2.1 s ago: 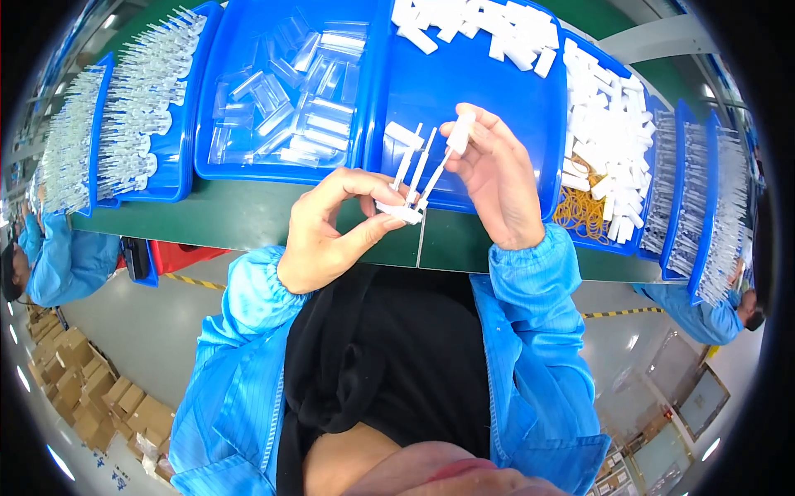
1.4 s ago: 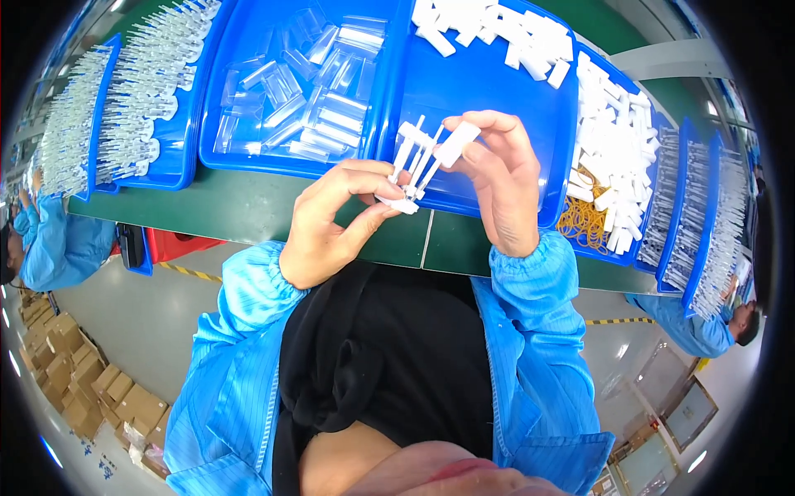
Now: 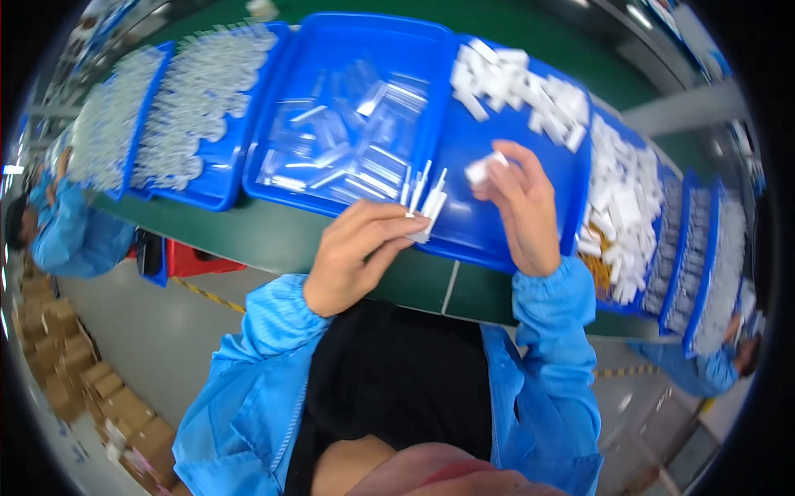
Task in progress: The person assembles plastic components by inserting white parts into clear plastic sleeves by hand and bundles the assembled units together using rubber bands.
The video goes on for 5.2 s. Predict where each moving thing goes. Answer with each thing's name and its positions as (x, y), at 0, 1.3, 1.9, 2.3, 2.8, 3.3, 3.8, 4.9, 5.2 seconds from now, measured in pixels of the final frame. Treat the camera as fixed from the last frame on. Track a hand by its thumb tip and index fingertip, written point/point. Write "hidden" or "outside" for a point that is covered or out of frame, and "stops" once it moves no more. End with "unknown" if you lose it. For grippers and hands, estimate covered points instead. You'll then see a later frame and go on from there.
bunch of white plastic pump stems: (421, 211) (438, 216) (434, 225) (450, 235) (445, 237) (440, 223) (427, 216) (445, 240) (448, 222)
white plastic block: (434, 206) (451, 221) (443, 225) (459, 235) hidden hidden hidden hidden hidden
white plastic block: (486, 167) (448, 206) (434, 215) (449, 225) hidden hidden hidden hidden hidden
white plastic block: (471, 104) (471, 104) (493, 139) (486, 188) (463, 229) (448, 215) (437, 211) hidden hidden
white plastic block: hidden hidden hidden hidden hidden hidden hidden (446, 227) (440, 211)
left hand: (405, 240)/(421, 219) (410, 241)/(434, 227) (411, 247)/(428, 224) (426, 256)/(449, 237) (423, 249)/(432, 224) (417, 246)/(421, 227) (410, 244)/(420, 229) (418, 256)/(432, 251) (416, 242)/(419, 233)
right hand: (497, 164)/(494, 150) (452, 208)/(451, 202) (498, 140)/(493, 121) (498, 178)/(487, 166) (456, 234)/(474, 208) (505, 146)/(500, 129) (541, 157)/(530, 128) (469, 228)/(465, 201) (474, 233)/(485, 178)

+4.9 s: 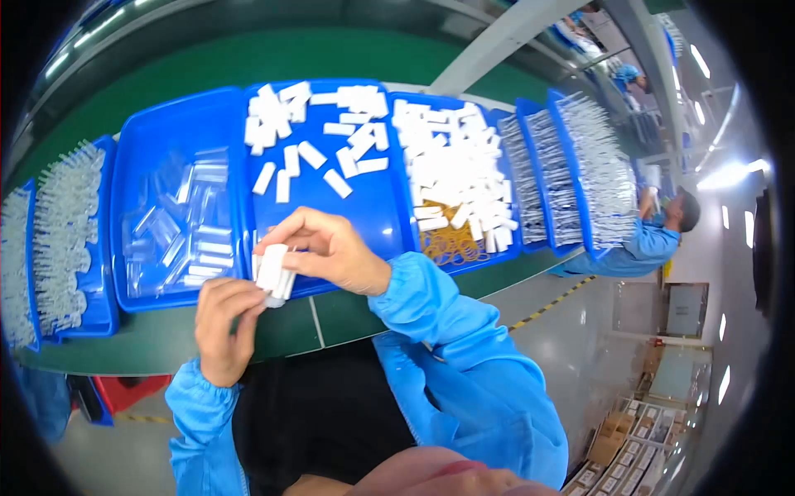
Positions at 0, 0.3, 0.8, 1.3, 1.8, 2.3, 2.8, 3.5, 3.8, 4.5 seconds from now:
bunch of white plastic pump stems: (276, 278) (270, 262) (264, 267) (277, 254) (270, 260) (284, 266) (291, 273) (278, 267) (281, 269) (259, 268)
white plastic block: (271, 267) (259, 255) (255, 263) (266, 250) (255, 256) (269, 261) hidden hidden hidden hidden
white plastic block: (337, 184) (337, 184) (337, 184) (337, 184) (337, 183) (326, 193) (304, 243) (284, 272) (281, 276) hidden
left hand: (266, 301)/(267, 293) (255, 291)/(247, 283) (257, 293)/(243, 286) (266, 290)/(246, 277) (263, 291)/(260, 282) (272, 302)/(272, 286) (279, 308)/(286, 292) (270, 301)/(271, 286) (272, 301)/(263, 286) (258, 301)/(234, 267)
right hand: (290, 258)/(278, 236) (295, 261)/(281, 209) (288, 293)/(273, 239) (288, 288)/(290, 224) (344, 207)/(346, 180) (322, 197)/(325, 180) (300, 224)/(309, 218) (288, 257)/(292, 250) (302, 256)/(303, 242) (284, 268)/(283, 236)

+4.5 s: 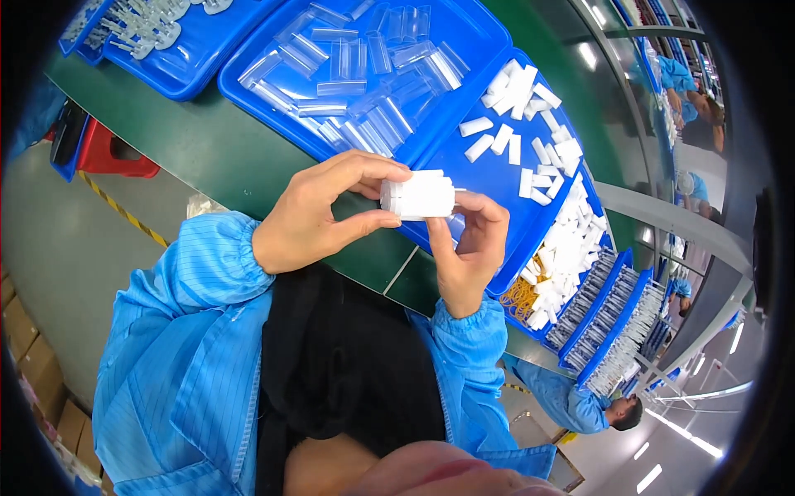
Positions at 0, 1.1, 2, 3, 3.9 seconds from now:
bunch of white plastic pump stems: (417, 196) (428, 186) (374, 158) (432, 198) (426, 204)
clear plastic sleeve: hidden hidden (467, 133) (474, 214) (457, 223)
left hand: (389, 222)/(403, 175) (397, 203)/(421, 162) (345, 179)/(352, 127) (398, 217)/(425, 178) (394, 221)/(441, 213)
right hand: (431, 213)/(462, 192) (462, 209)/(486, 182) (474, 125)/(488, 98) (483, 218)/(501, 213) (458, 227)/(482, 221)

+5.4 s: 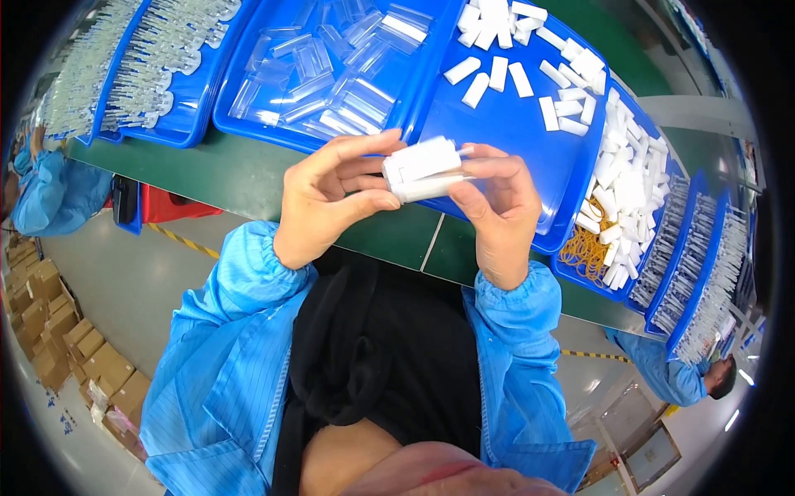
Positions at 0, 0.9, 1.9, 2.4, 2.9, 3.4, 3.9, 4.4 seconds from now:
bunch of white plastic pump stems: (421, 171) (389, 167) (370, 147) (396, 151) (392, 154) (394, 154) (408, 160) (411, 164)
clear plastic sleeve: (432, 186) (405, 178) hidden hidden hidden hidden hidden hidden
clear plastic sleeve: hidden hidden (448, 114) (461, 138) (455, 156) (443, 162) (452, 155) (426, 179)
left hand: (394, 193)/(394, 143) (379, 198)/(374, 146) (363, 182)/(345, 133) (383, 184)/(371, 135) (385, 188)/(398, 154) (381, 185)/(405, 158) (381, 187)/(388, 137) (381, 186)/(385, 146)
right hand: (446, 190)/(467, 167) (437, 182)/(454, 156) (462, 113)/(467, 75) (470, 140)/(489, 113) (465, 162)/(486, 137) (453, 167)/(470, 144) (467, 161)/(472, 142) (449, 182)/(465, 160)

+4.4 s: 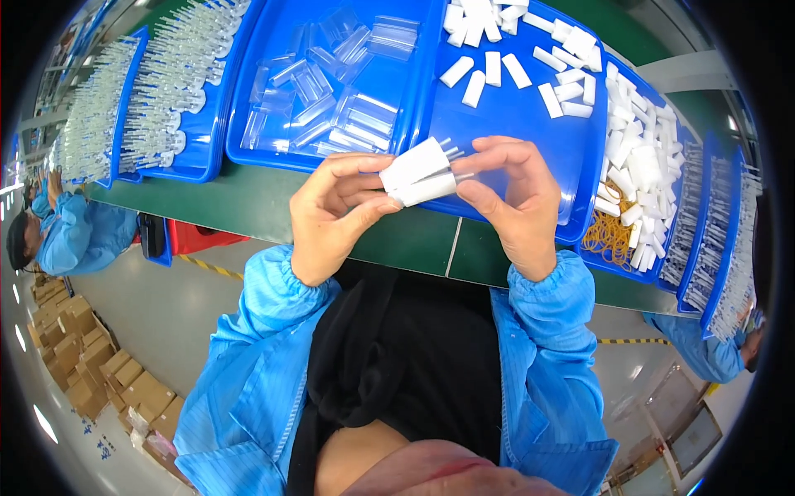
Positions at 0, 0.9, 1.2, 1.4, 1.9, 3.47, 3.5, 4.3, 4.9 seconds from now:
bunch of white plastic pump stems: (419, 174) (371, 156) (321, 148) (322, 152) (378, 156) (406, 173) (406, 172) (409, 174) (404, 161)
clear plastic sleeve: hidden hidden hidden (371, 71) (447, 118) (430, 173) (430, 173) (421, 186) (419, 170)
left hand: (393, 198)/(391, 159) (364, 194)/(348, 161) (321, 185)/(297, 158) (322, 189)/(298, 160) (368, 197)/(355, 164) (391, 209)/(411, 171) (390, 207)/(405, 166) (386, 201)/(378, 168) (389, 199)/(375, 151)
right hand: (457, 186)/(470, 162) (443, 131)/(435, 111) (394, 95)/(387, 85) (393, 81)/(376, 58) (457, 112)/(465, 84) (445, 176)/(463, 147) (446, 176)/(464, 146) (429, 192)/(446, 166) (435, 186)/(453, 151)

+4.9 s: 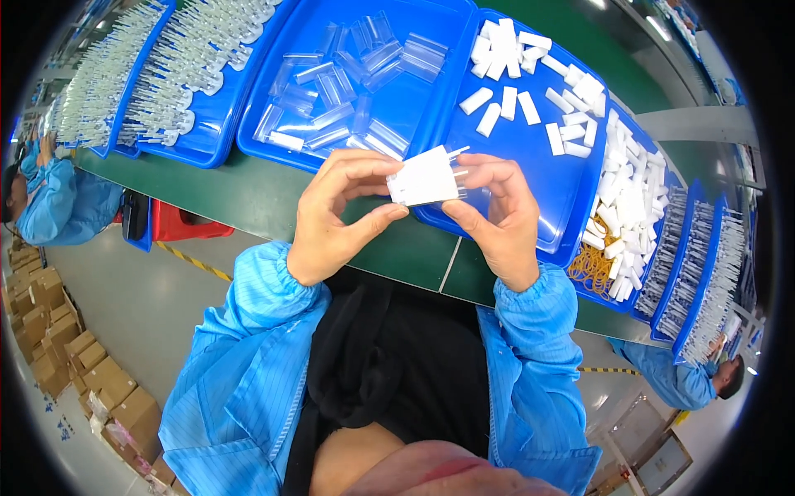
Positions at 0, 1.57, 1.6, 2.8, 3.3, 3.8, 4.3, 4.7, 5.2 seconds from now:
bunch of white plastic pump stems: (422, 179) (415, 178) (415, 178) (426, 192) (425, 195) (405, 170) (365, 162) (387, 167) (415, 177)
clear plastic sleeve: hidden (471, 165) (470, 166) (443, 200) (434, 207) hidden hidden hidden hidden
clear plastic sleeve: hidden hidden hidden hidden hidden hidden hidden (465, 129) (470, 162)
left hand: (402, 212)/(396, 165) (400, 217)/(396, 176) (400, 217)/(396, 175) (399, 219)/(405, 178) (399, 218)/(396, 186) (389, 205)/(378, 155) (356, 200)/(339, 152) (367, 200)/(359, 153) (394, 212)/(393, 167)
right hand: (448, 205)/(468, 176) (487, 163)/(489, 137) (484, 164)/(489, 141) (453, 201)/(469, 177) (439, 212)/(458, 184) (449, 174)/(453, 149) (427, 54)/(423, 41) (472, 113)/(470, 94) (474, 148)/(471, 132)

